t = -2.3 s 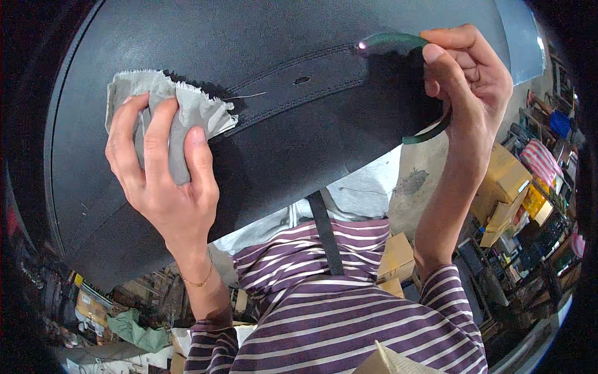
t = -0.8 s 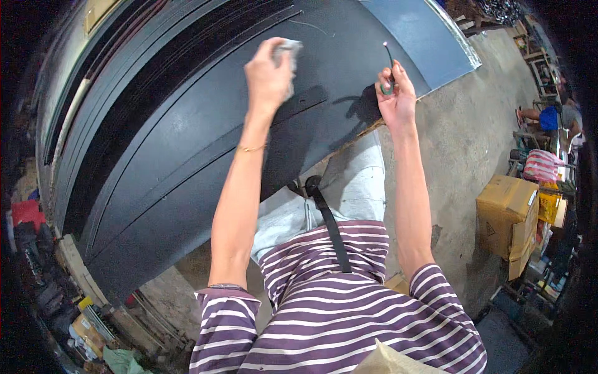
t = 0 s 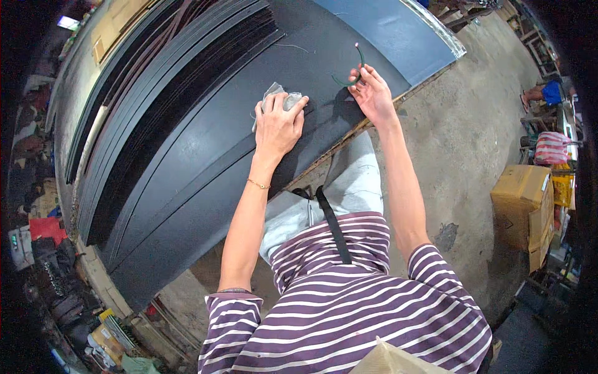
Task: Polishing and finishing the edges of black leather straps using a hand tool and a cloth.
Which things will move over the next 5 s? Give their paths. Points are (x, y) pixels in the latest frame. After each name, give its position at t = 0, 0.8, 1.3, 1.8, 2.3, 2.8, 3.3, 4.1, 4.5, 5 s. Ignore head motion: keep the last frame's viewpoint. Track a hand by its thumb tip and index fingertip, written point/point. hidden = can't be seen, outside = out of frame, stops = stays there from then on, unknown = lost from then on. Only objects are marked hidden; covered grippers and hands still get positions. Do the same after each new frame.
grey cloth rag: (278, 102) (282, 103) (285, 99) (276, 91) (435, 117) (326, 60) (316, 65) (316, 65) (304, 70) (304, 69)
curved green incense coil piece: (359, 76) (423, 111) (401, 108) (387, 108) (454, 182) (435, 170) (426, 168) (442, 192) (442, 116) (405, 105)
left hand: (301, 112)/(307, 99) (303, 113)/(309, 100) (298, 106)/(296, 89) (287, 101)/(283, 88) (423, 114)/(433, 113) (323, 68)/(317, 48) (311, 99)/(309, 84) (313, 99)/(309, 87) (314, 94)/(305, 79) (316, 96)/(308, 82)
right hand: (366, 70)/(362, 67) (427, 104)/(426, 99) (407, 101)/(409, 100) (391, 116)/(392, 109) (455, 177)/(459, 175) (444, 165)/(441, 153) (430, 158)/(431, 148) (452, 179)/(450, 177) (448, 116)/(447, 112) (410, 97)/(415, 105)

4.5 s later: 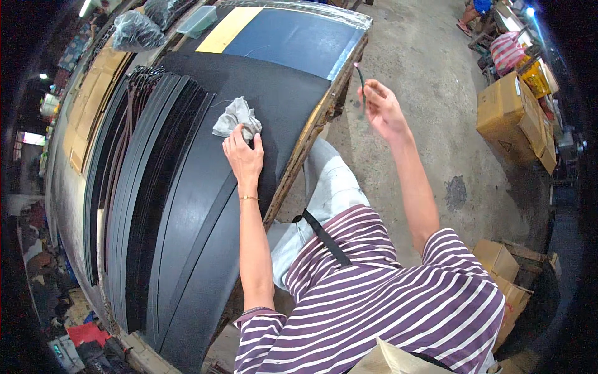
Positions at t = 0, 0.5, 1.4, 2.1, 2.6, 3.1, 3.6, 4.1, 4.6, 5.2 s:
grey cloth rag: (237, 119) (237, 118) (208, 143) (197, 160) stops
curved green incense coil piece: (363, 91) (338, 100) (385, 127) (377, 127) (372, 122) (371, 122) (362, 121) (352, 119) (364, 118) (352, 104)
left hand: (256, 134)/(242, 126) (258, 134)/(246, 126) (225, 144)/(216, 141) (256, 147)/(253, 139) (256, 146)/(253, 138) (255, 145)/(252, 137) (253, 137)/(248, 138) (254, 138)/(252, 137) (252, 139)/(248, 140) (251, 153)/(252, 142)
right hand: (367, 88)/(365, 85) (338, 90)/(346, 94) (388, 124)/(386, 118) (380, 124)/(377, 118) (375, 121)/(372, 116) (376, 122)/(373, 116) (365, 119)/(362, 113) (355, 115)/(352, 110) (368, 118)/(364, 112) (356, 102)/(352, 96)

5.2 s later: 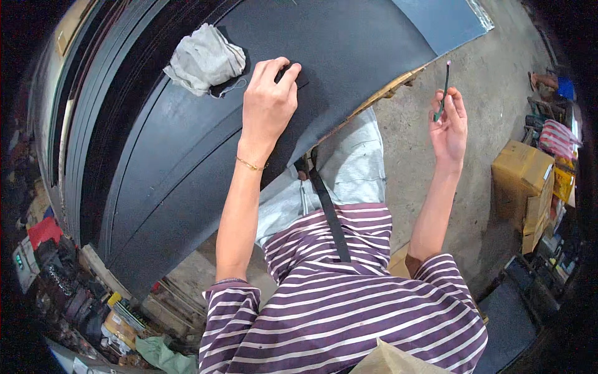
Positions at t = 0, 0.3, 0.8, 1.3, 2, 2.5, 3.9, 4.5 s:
curved green incense coil piece: (444, 96) (432, 77) (393, 38) (376, 39) (339, 58) (346, 76) (347, 67) (344, 70)
left hand: (289, 78)/(298, 65) (291, 82)/(300, 67) (290, 83)/(298, 70) (292, 89)/(283, 75) (293, 92)/(283, 78) (297, 98)/(282, 80) unknown
right hand: (450, 99)/(448, 89) (439, 76)/(435, 65) (399, 41)/(387, 27) (371, 17)/(361, 9) (342, 61)/(329, 55) (351, 86)/(333, 77) (352, 72)/(341, 64) (350, 75)/(336, 66)

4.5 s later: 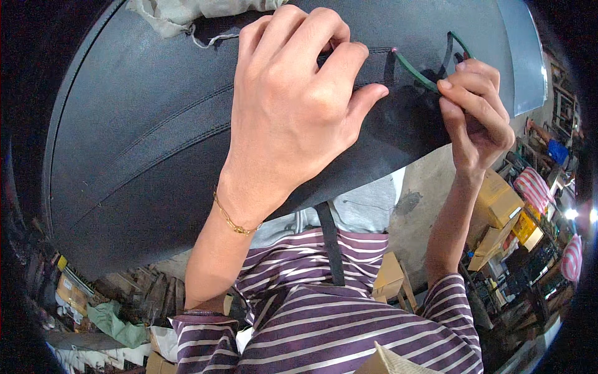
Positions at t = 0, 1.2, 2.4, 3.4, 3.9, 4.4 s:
grey cloth rag: (199, 7) (199, 7) (336, 8) outside (369, 17) outside
curved green incense coil piece: (445, 89) (448, 90) (520, 107) (484, 133) (468, 146) (468, 102)
left hand: (363, 83)/(360, 49) (374, 87)/(375, 54) (317, 46)/(324, 12) outside (373, 29)/(376, 18) (358, 8)/outside
right hand: (445, 97)/(443, 80) (448, 97)/(445, 79) (517, 108)/(521, 100) (494, 131)/(491, 122) (481, 146)/(478, 135) (470, 105)/(470, 102)

